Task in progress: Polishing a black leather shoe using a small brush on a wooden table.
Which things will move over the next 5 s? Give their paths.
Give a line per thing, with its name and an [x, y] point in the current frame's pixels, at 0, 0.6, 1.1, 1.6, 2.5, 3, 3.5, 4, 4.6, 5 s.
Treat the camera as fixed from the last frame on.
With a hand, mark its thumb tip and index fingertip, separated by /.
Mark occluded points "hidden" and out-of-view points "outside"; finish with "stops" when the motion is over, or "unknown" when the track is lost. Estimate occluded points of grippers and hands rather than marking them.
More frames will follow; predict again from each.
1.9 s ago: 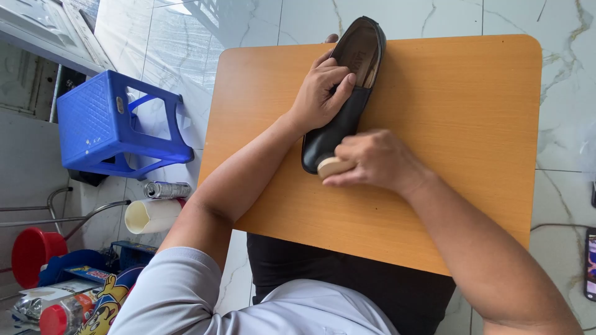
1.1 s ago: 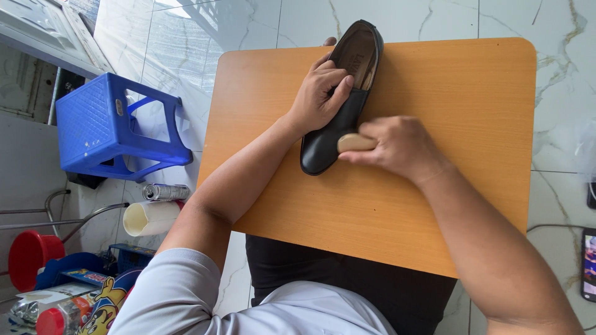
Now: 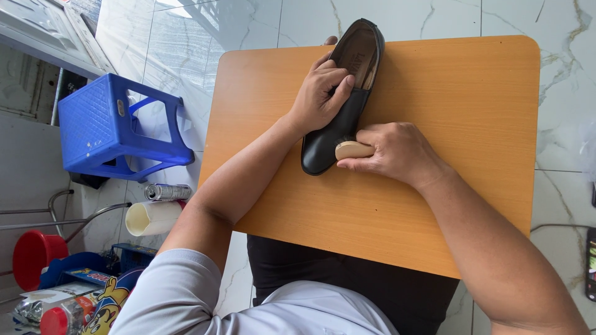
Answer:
small wooden shoe brush: [355, 150] [341, 165] [341, 165] [338, 166] [341, 163] [341, 162] [349, 154] [350, 146] [331, 162] [327, 158]
right hand: [341, 162]/[375, 155] [328, 179]/[360, 167] [329, 179]/[360, 167] [325, 179]/[359, 168] [327, 177]/[360, 165] [329, 176]/[362, 164] [336, 168]/[371, 158] [338, 162]/[371, 147] [317, 172]/[345, 162] [321, 160]/[342, 163]

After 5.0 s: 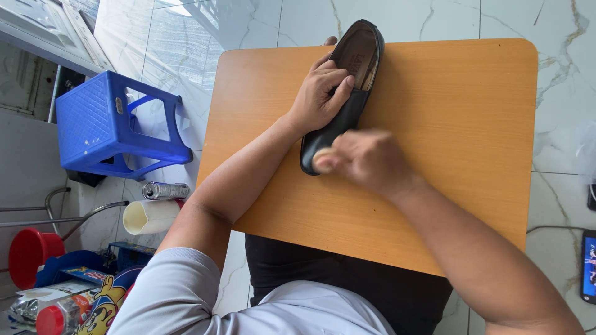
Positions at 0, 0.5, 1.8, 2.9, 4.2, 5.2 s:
black leather shoe: [350, 102] [349, 103] [344, 94] stops
small wooden shoe brush: [327, 158] [309, 169] [329, 161] [352, 139] [330, 165] [352, 134]
left hand: [350, 77]/[331, 94] [349, 76]/[329, 95] [366, 93]/[347, 97] [361, 93]/[356, 85] [356, 96]/[353, 89] [360, 95]/[337, 94]
right hand: [321, 160]/[342, 163] [303, 163]/[328, 168] [328, 156]/[348, 159] [352, 131]/[371, 137] [328, 157]/[355, 163] [353, 124]/[384, 134]

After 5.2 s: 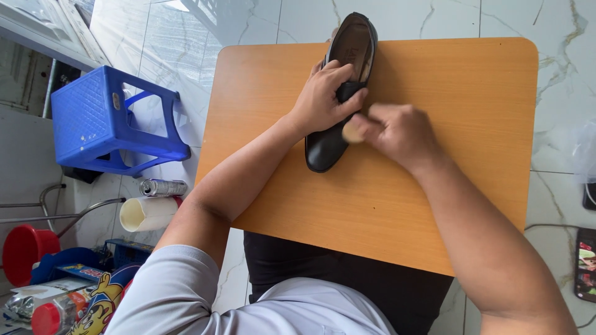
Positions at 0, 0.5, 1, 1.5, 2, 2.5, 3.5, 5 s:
black leather shoe: [344, 92] [314, 70] [322, 103] [329, 117] [331, 117] [338, 116] stops
small wooden shoe brush: [355, 131] [385, 102] [423, 66] [345, 127] [390, 80] [375, 99] [363, 115] [352, 115]
left hand: [363, 92]/[340, 91] [328, 47]/[313, 53] [308, 63]/[296, 101] [347, 81]/[365, 70] [346, 76]/[363, 72] [346, 75]/[366, 73] [358, 143]/[369, 72] [357, 140]/[364, 68]
right hand: [356, 121]/[386, 132] [388, 93]/[411, 109] [444, 54]/[448, 89] [348, 114]/[369, 129] [407, 63]/[413, 87] [391, 80]/[401, 101] [371, 96]/[385, 117] [361, 105]/[376, 121]

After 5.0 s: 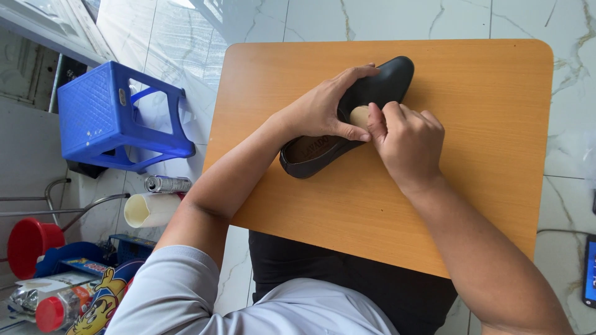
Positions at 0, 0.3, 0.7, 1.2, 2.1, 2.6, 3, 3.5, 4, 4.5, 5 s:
small wooden shoe brush: [363, 117] [368, 115] [365, 117] [362, 119] [373, 111] [374, 114] [407, 95] [406, 96] [384, 109] [407, 87] [402, 91]
left hand: [368, 143]/[377, 70] [371, 143]/[378, 68] [369, 144]/[378, 69] [369, 143]/[378, 70] [368, 146]/[378, 69] [370, 146]/[381, 73] [369, 148]/[359, 114] [374, 139]/[357, 123] stops
right hand: [373, 108]/[387, 124] [376, 104]/[393, 120] [374, 106]/[388, 121] [369, 110]/[387, 124] [380, 99]/[399, 116] [378, 102]/[397, 118] [423, 80]/[431, 104] [422, 81]/[431, 103] [395, 96]/[408, 114] [425, 73]/[433, 95] [421, 77]/[428, 99]

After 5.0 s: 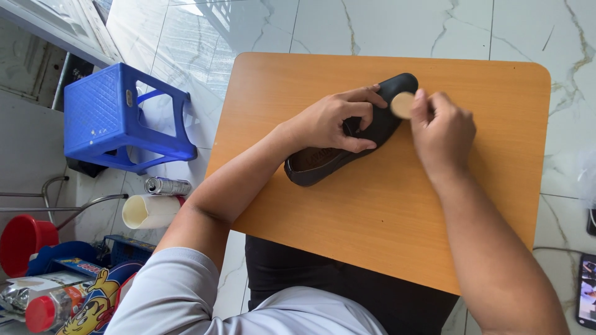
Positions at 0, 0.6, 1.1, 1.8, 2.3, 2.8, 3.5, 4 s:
small wooden shoe brush: [404, 105] [417, 99] [391, 117] [399, 111] [411, 103] [395, 115] [400, 114] [405, 110]
right hand: [422, 93]/[428, 114] [437, 86]/[442, 115] [406, 105]/[413, 127] [417, 99]/[422, 122] [431, 90]/[434, 115] [411, 103]/[417, 127] [418, 103]/[427, 129] [423, 98]/[428, 122]

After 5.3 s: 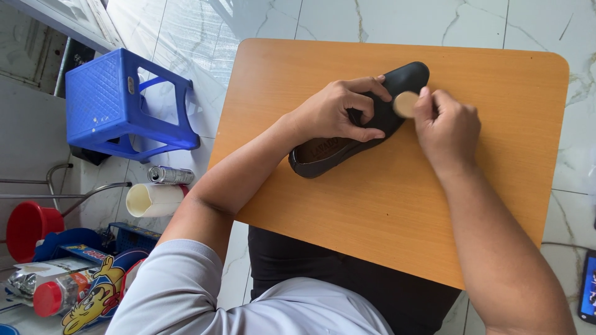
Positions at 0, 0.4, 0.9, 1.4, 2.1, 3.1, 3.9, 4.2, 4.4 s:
small wooden shoe brush: [407, 104] [411, 104] [419, 97] [413, 99] [419, 96] [409, 107] [377, 125] [382, 122] [388, 121]
left hand: [382, 138]/[359, 124] [381, 139]/[363, 125] [383, 138]/[366, 123] [383, 137]/[369, 123] [383, 134]/[363, 124] [384, 135]/[365, 121] [383, 139]/[370, 106] [383, 146]/[372, 105] [380, 151]/[373, 105]
right hand: [425, 91]/[432, 116] [430, 89]/[434, 114] [441, 84]/[446, 108] [432, 87]/[438, 109] [438, 83]/[442, 105] [426, 93]/[430, 119] [386, 118]/[399, 136] [394, 112]/[405, 130] [398, 109]/[411, 124]

